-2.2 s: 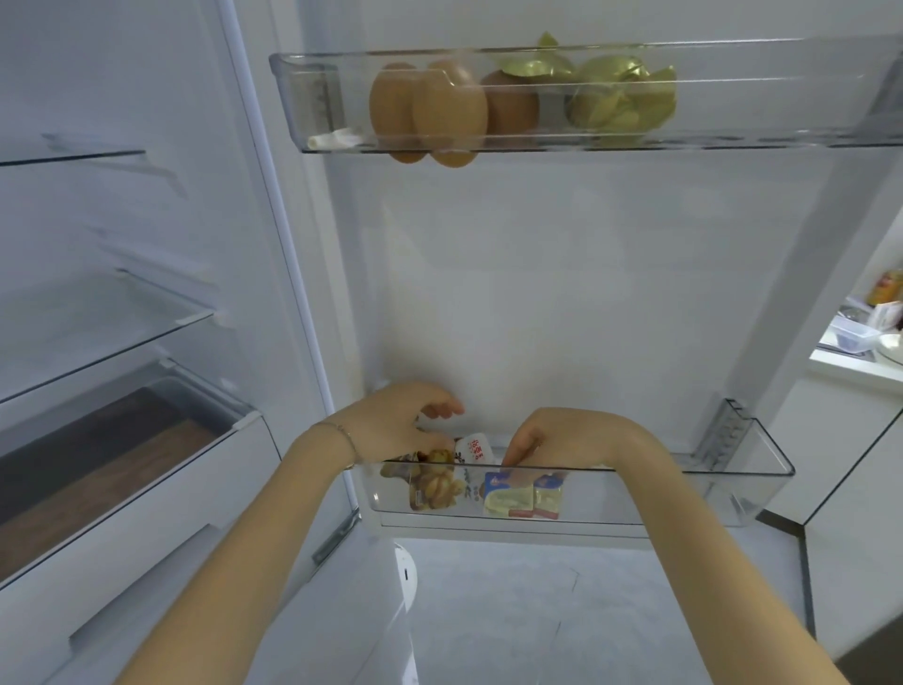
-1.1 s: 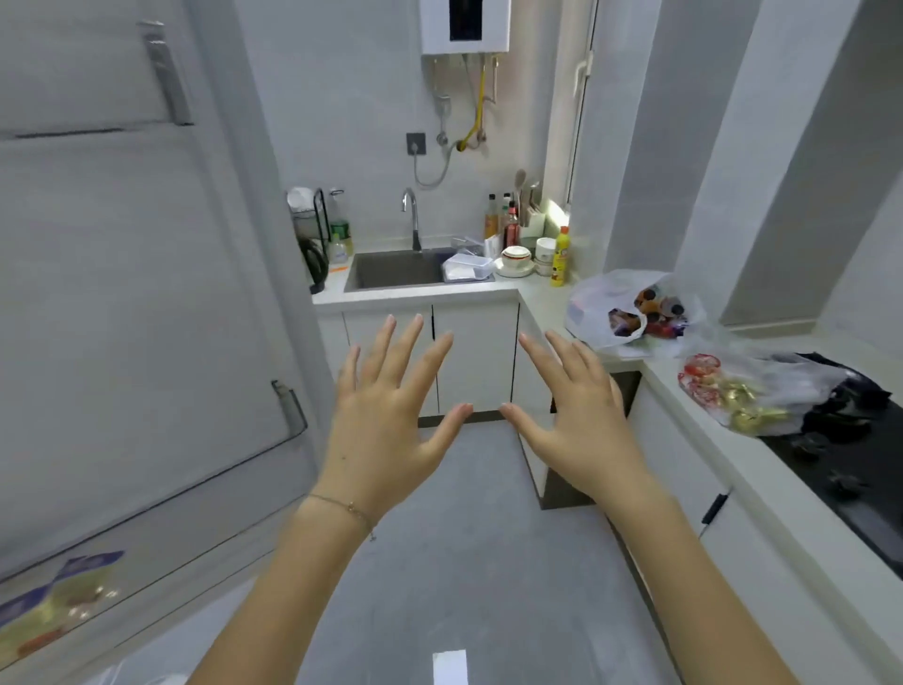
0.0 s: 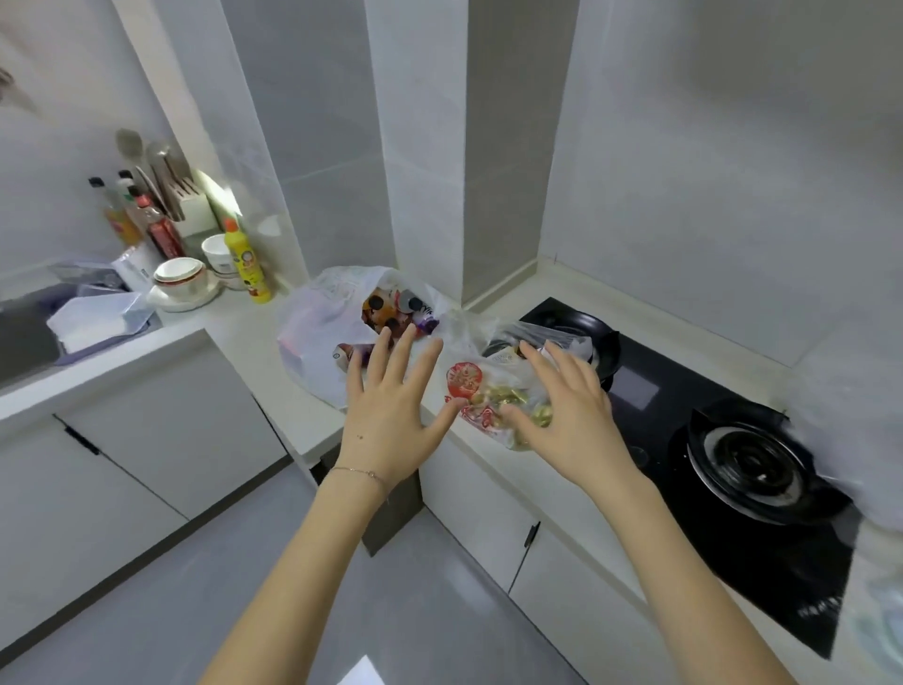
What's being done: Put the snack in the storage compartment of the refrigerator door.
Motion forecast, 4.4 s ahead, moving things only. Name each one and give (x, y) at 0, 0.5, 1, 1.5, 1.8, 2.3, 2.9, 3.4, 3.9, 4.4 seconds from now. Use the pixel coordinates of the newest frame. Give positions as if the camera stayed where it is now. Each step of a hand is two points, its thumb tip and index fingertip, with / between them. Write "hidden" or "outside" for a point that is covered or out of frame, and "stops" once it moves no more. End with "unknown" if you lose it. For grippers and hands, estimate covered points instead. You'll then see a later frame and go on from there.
small cup with orange lid: hidden (546, 353) (546, 353) (542, 352) (541, 359) (542, 366) (562, 343) (550, 339) (565, 349) (562, 357)
black stick snack packet: hidden hidden (526, 347) (526, 347) (526, 347) (526, 346) (503, 312) (488, 329) (516, 325) (531, 340)
left hand: (461, 393)/(438, 339) (489, 327)/(474, 300) (509, 331)/(505, 311) (514, 344)/(522, 330) (517, 351)/(530, 339) (509, 359)/(515, 355) (491, 319)/(486, 316) (488, 315)/(491, 306) (521, 329)/(525, 332) (533, 345)/(544, 340)
right hand: (505, 403)/(525, 338) (523, 331)/(540, 298) (540, 339)/(549, 317) (531, 347)/(543, 327) (535, 356)/(542, 336) (542, 363)/(541, 343) (546, 334)/(559, 321) (552, 322)/(549, 318) (569, 331)/(565, 327) (567, 340)/(563, 340)

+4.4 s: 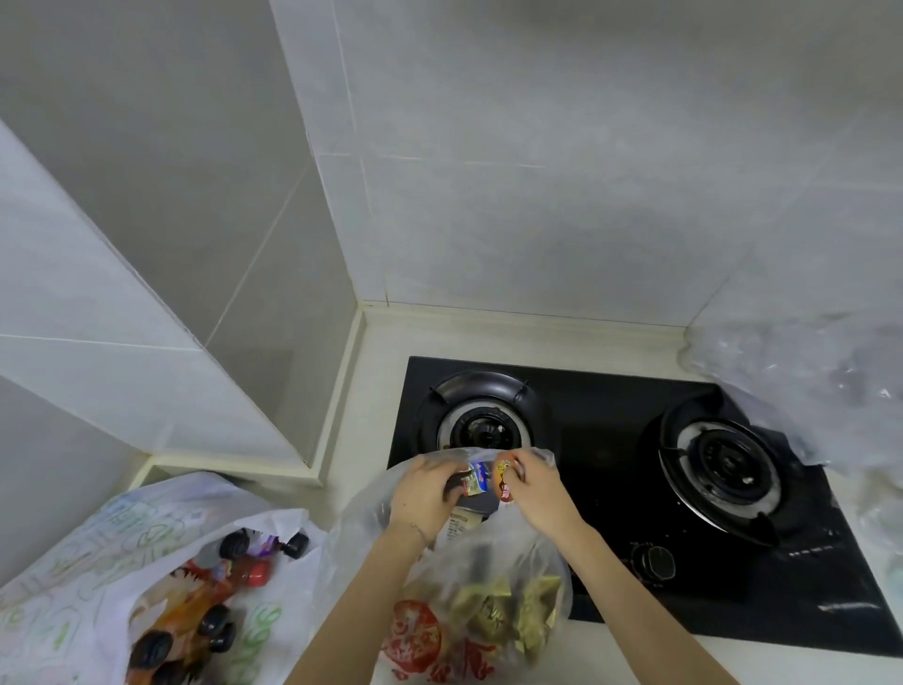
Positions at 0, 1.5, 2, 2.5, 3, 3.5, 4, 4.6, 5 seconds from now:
small cup with orange lid: (505, 477) (498, 499) outside outside hidden hidden hidden hidden hidden
black stick snack packet: (454, 482) (431, 565) outside hidden hidden hidden hidden hidden hidden
small green snack packet with blue top: (477, 479) (438, 520) outside hidden hidden hidden hidden hidden hidden
left hand: (459, 484)/(466, 462) (426, 520)/(430, 516) outside outside unknown
right hand: (510, 466)/(502, 464) (503, 508)/(504, 480) outside outside unknown

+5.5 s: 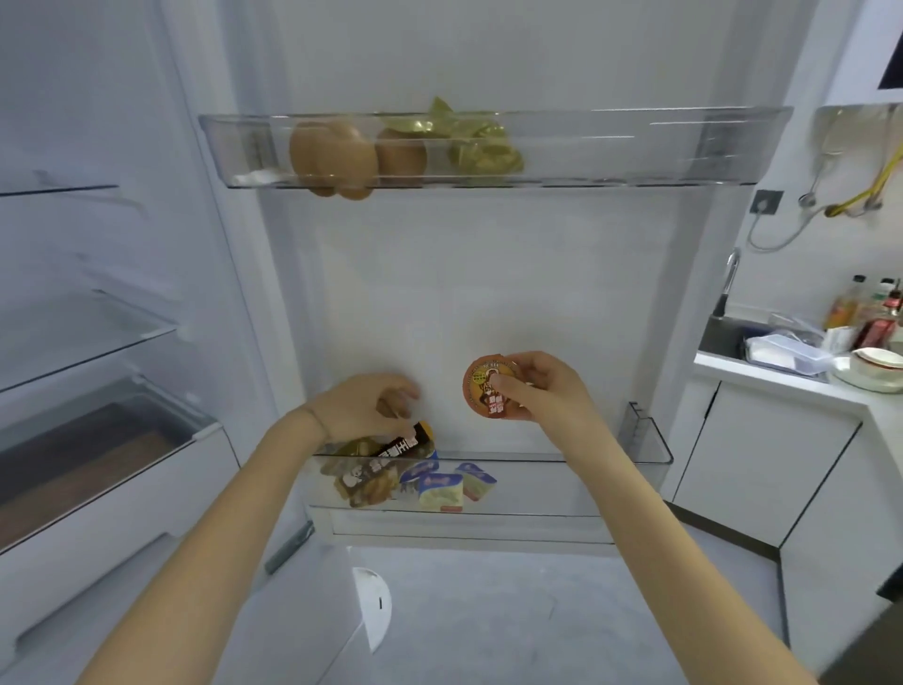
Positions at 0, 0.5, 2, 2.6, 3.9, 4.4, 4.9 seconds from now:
small cup with orange lid: (492, 386) (517, 342) (607, 165) (609, 171) (609, 171) hidden hidden
left hand: (413, 430)/(420, 401) (445, 362)/(429, 300) (537, 315)/(515, 253) (546, 313)/(524, 251) outside/(886, 297) outside outside
right hand: (490, 377)/(497, 364) (518, 330)/(522, 303) (641, 108)/(627, 121) (649, 69)/(635, 96) outside outside outside

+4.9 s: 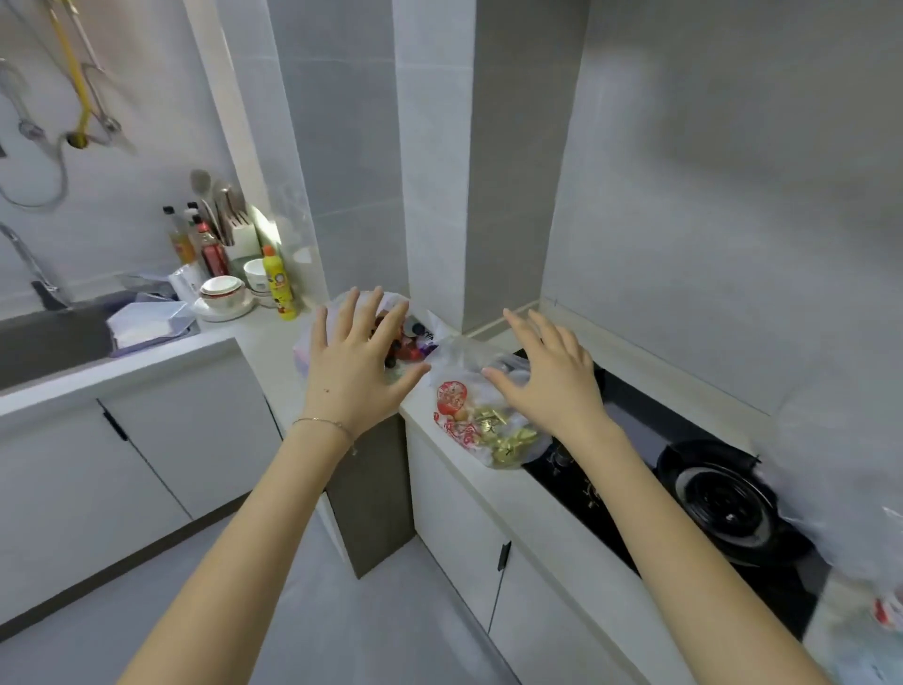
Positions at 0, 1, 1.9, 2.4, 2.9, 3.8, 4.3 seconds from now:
large cream and orange snack packet: hidden (493, 370) (493, 370) (491, 368) (496, 348) (510, 336) (514, 326)
small yellow and white snack pouch: hidden hidden (476, 396) (476, 389) (474, 371) (497, 348) (481, 340)
left hand: (426, 360)/(403, 308) (481, 343)/(475, 332) (482, 384)/(482, 379) (474, 382)/(472, 374) (480, 360)/(481, 355) (486, 336)/(482, 338) (470, 324)/(469, 325)
right hand: (486, 366)/(509, 307) (515, 355)/(524, 340) (509, 390)/(526, 380) (508, 374)/(521, 372) (486, 365)/(502, 354) (523, 343)/(517, 346) (528, 333)/(527, 335)

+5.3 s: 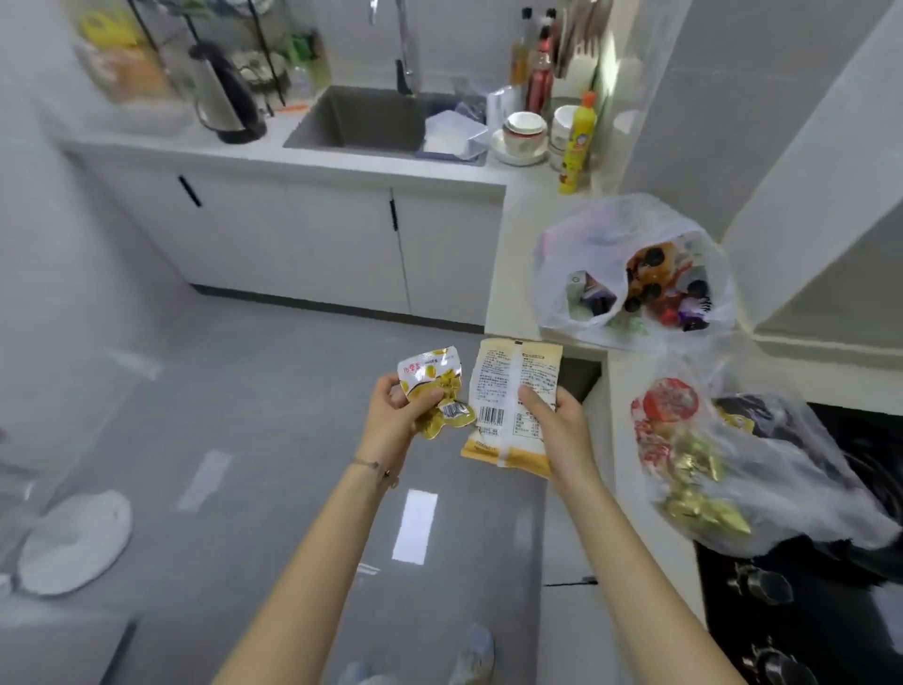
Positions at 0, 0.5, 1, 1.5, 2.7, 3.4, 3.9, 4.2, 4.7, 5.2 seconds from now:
large cream and orange snack packet: (511, 405) (77, 522) outside hidden hidden outside hidden hidden hidden hidden
small yellow and white snack pouch: (435, 391) outside outside hidden hidden outside outside hidden hidden hidden
left hand: (440, 392)/(420, 376) outside outside unknown
right hand: (520, 391)/(519, 384) (109, 489)/(122, 474) outside outside outside outside outside outside outside (420, 563)/(519, 494)

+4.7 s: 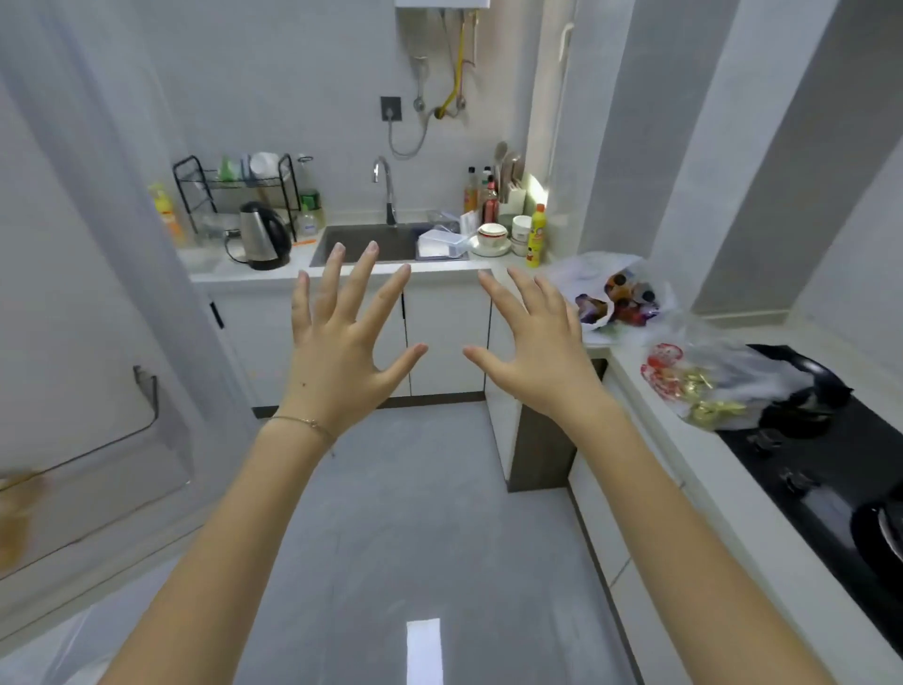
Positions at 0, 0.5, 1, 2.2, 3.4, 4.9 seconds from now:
small yellow and white snack pouch: hidden hidden hidden (716, 344) (716, 344) (764, 342)
left hand: (420, 339)/(398, 265) (609, 326)/(607, 277) (663, 292)/(668, 260) (710, 338)/(725, 325) (700, 370)/(712, 364) (715, 377)/(712, 367)
right hand: (463, 339)/(480, 263) (650, 340)/(681, 294) (704, 316)/(740, 284) (736, 335)/(750, 325) (711, 374)/(738, 359) (759, 349)/(772, 347)

